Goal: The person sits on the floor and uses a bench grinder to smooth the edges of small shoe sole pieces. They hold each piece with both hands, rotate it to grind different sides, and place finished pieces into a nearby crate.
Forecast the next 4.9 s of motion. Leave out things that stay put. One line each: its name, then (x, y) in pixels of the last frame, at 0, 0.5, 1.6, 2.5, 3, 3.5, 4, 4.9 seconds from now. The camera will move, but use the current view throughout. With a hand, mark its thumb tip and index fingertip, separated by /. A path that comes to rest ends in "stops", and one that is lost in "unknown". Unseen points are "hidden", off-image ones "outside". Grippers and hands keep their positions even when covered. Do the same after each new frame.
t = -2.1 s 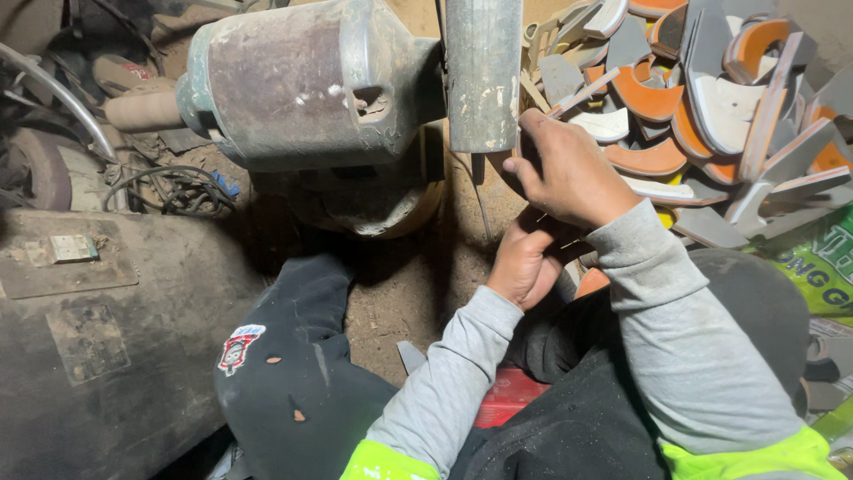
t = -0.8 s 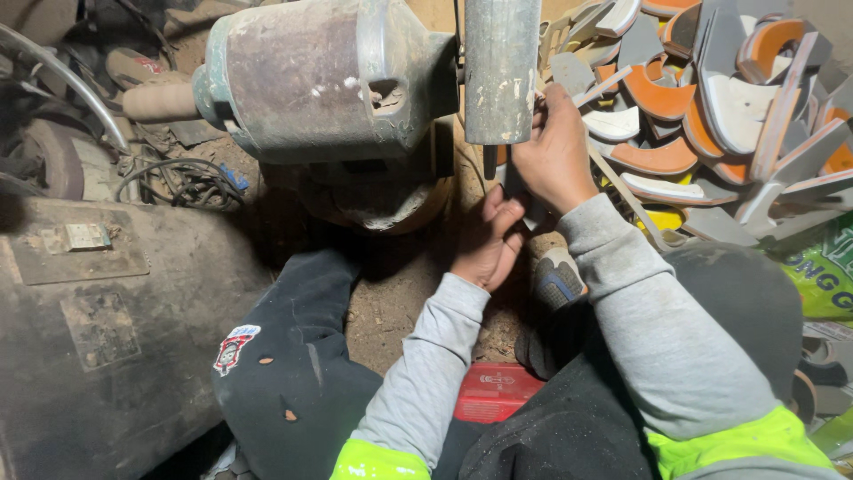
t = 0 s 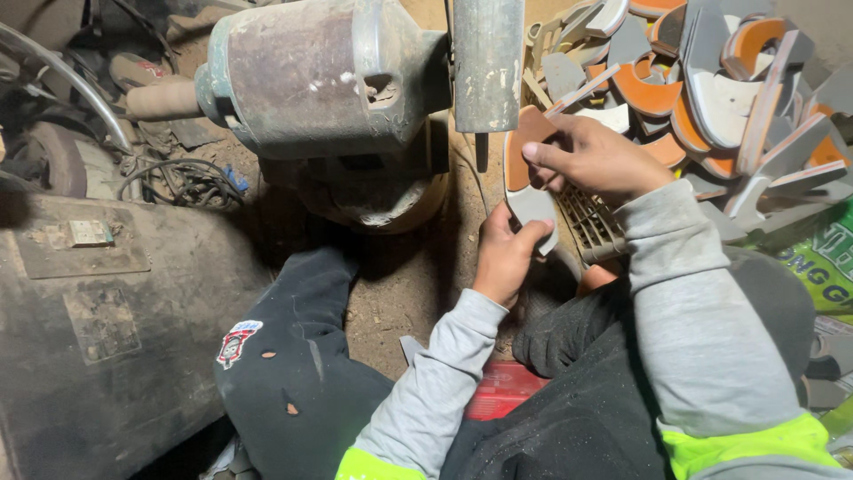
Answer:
curved grey and orange sole piece: (525, 180) (508, 172) (508, 171) (522, 169) (524, 181) (547, 209) (546, 203) (552, 208)
left hand: (545, 222)/(543, 205) (527, 199)/(535, 196) (522, 193)/(529, 193) (513, 219)/(508, 199) (559, 227)/(537, 210) (569, 226)/(575, 228) (571, 211)/(583, 206) (580, 224)/(588, 228)
right hand: (526, 149)/(528, 154) (503, 124)/(516, 120) (502, 112)/(522, 108) (550, 165)/(544, 160) (541, 184)/(537, 164) (515, 148)/(517, 159) (509, 136)/(507, 119) (511, 144)/(512, 144)

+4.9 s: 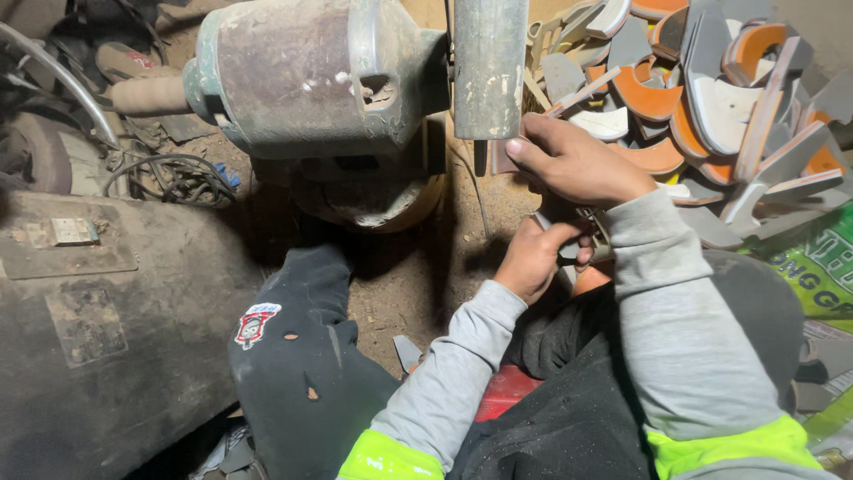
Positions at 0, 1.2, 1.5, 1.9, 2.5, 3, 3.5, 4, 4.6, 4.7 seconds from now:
curved grey and orange sole piece: (549, 211) (549, 209) (543, 199) (544, 212) (524, 196) (534, 209) (541, 198) (531, 195) (501, 169) (498, 169)
left hand: (576, 227)/(584, 231) (576, 228)/(583, 225) (568, 212)/(575, 204) (568, 226)/(579, 219) (533, 247)/(518, 238) (572, 240)/(573, 249) (568, 209)/(577, 208) (525, 245)/(510, 226) (495, 211)/(488, 195) (493, 210)/(488, 202)
right hand: (508, 145)/(509, 145) (505, 142)/(499, 140) (502, 129)/(494, 108) (494, 139)/(493, 126) (541, 165)/(522, 148) (510, 153)/(520, 162) (505, 115)/(495, 107) (530, 151)/(532, 148) (513, 160)/(520, 107) (511, 157)/(520, 103)

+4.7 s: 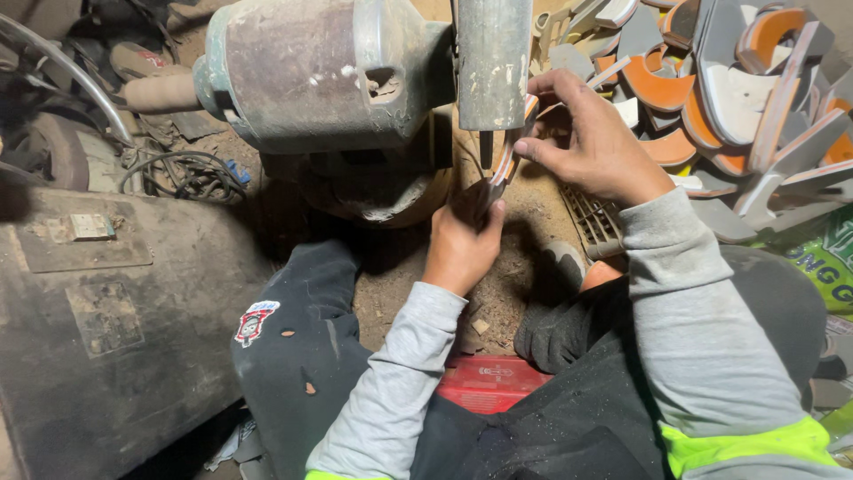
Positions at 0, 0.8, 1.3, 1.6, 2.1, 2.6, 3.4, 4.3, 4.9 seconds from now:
curved grey and orange sole piece: (505, 163) (500, 163) (493, 175) (487, 180) (492, 181) (498, 167) (486, 183) (501, 190) (494, 176)
left hand: (501, 204)/(495, 195) (495, 200)/(489, 197) (472, 215)/(472, 197) (453, 220)/(463, 210) (458, 233)/(455, 218) (497, 204)/(493, 194) (454, 222)/(462, 214) (470, 212)/(477, 198) (459, 195)/(462, 176)
right hand: (518, 150)/(527, 95) (510, 141)/(529, 82) (505, 155)/(525, 109) (498, 164)/(519, 124) (508, 178)/(522, 135) (510, 149)/(529, 91) (499, 164)/(525, 124) (536, 158)/(533, 139) (524, 142)/(535, 127)

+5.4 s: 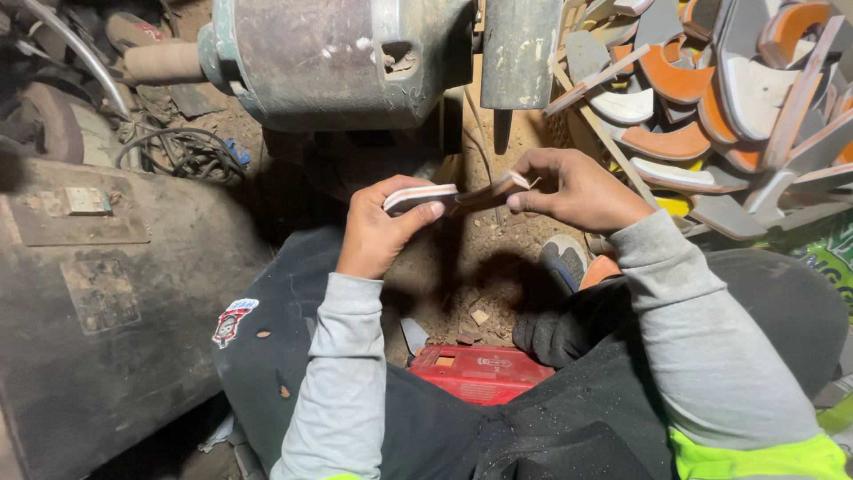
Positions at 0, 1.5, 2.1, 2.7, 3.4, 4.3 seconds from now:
curved grey and orange sole piece: (467, 199) (495, 188) (513, 163) (491, 174) (489, 186) (502, 167)
left hand: (438, 209)/(435, 193) (451, 189)/(454, 171) (463, 178)/(479, 167) (449, 178)/(462, 168) (452, 186)/(456, 169) (458, 177)/(476, 173)
right hand: (512, 202)/(507, 189) (544, 158)/(547, 161) (553, 104)/(563, 117) (531, 128)/(531, 125) (538, 163)/(541, 164) (540, 122)/(547, 122)

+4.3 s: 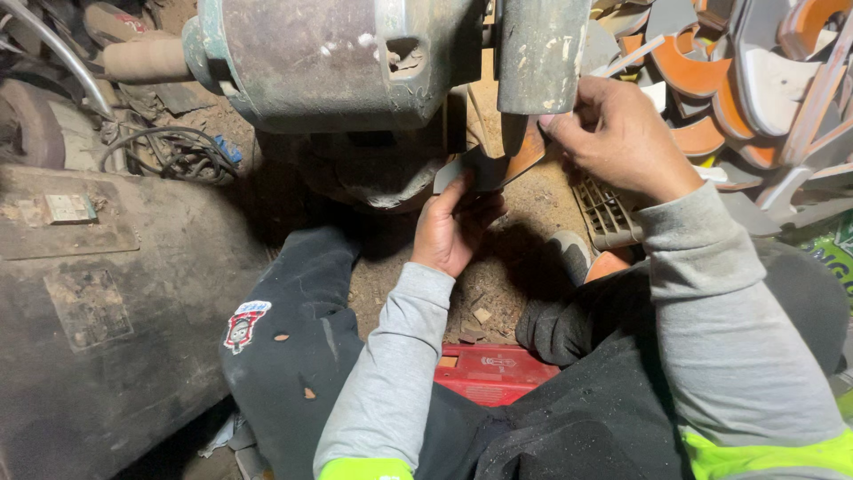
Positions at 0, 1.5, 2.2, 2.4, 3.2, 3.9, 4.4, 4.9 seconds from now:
curved grey and orange sole piece: (507, 165) (518, 160) (518, 160) (510, 164) (493, 182) (512, 161) (487, 183) (502, 175)
left hand: (461, 176)/(479, 170) (475, 176)/(505, 177) (476, 173)/(499, 171) (464, 172)/(488, 173) (452, 186)/(460, 176) (471, 169)/(494, 170) (446, 184)/(458, 181) (471, 191)/(471, 170)
right hand: (548, 119)/(554, 118) (571, 102)/(582, 112) (572, 104)/(579, 113) (559, 118)/(571, 129) (549, 175)/(559, 169) (561, 114)/(578, 118) (532, 158)/(553, 160) (561, 158)/(568, 146)

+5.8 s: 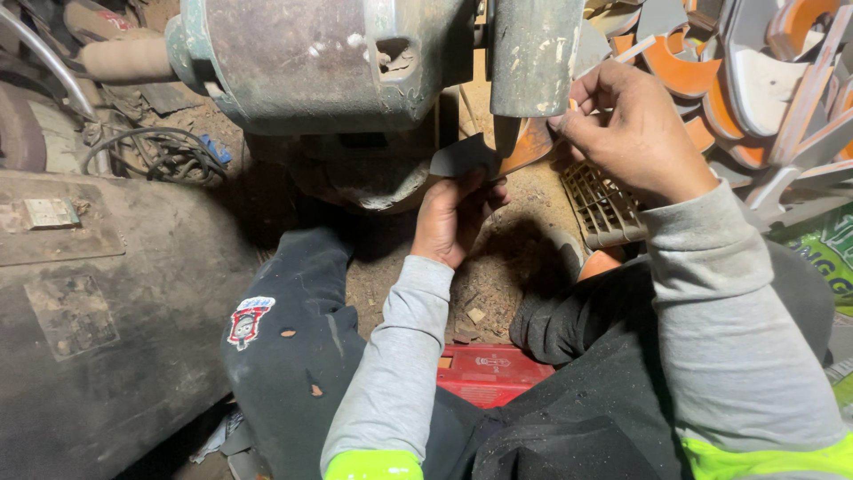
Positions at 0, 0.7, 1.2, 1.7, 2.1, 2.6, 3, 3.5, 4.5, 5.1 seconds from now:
curved grey and orange sole piece: (507, 160) (472, 188) (508, 157) (482, 170) (463, 207) (465, 231) (476, 174) (458, 208) (464, 223) (502, 210)
left hand: (472, 173)/(483, 167) (440, 199)/(443, 181) (479, 175)/(489, 165) (452, 181)/(464, 170) (439, 228)/(444, 206) (436, 222)/(442, 215) (440, 177)/(456, 176) (421, 200)/(430, 191) (423, 198)/(430, 195) (476, 218)/(489, 209)
right hand: (557, 117)/(572, 108) (525, 197)/(535, 181) (560, 121)/(574, 100) (531, 140)/(550, 131) (520, 215)/(524, 198) (530, 226)/(532, 211) (534, 138)/(539, 128) (518, 193)/(518, 179) (544, 202)/(516, 185) (531, 207)/(518, 168)

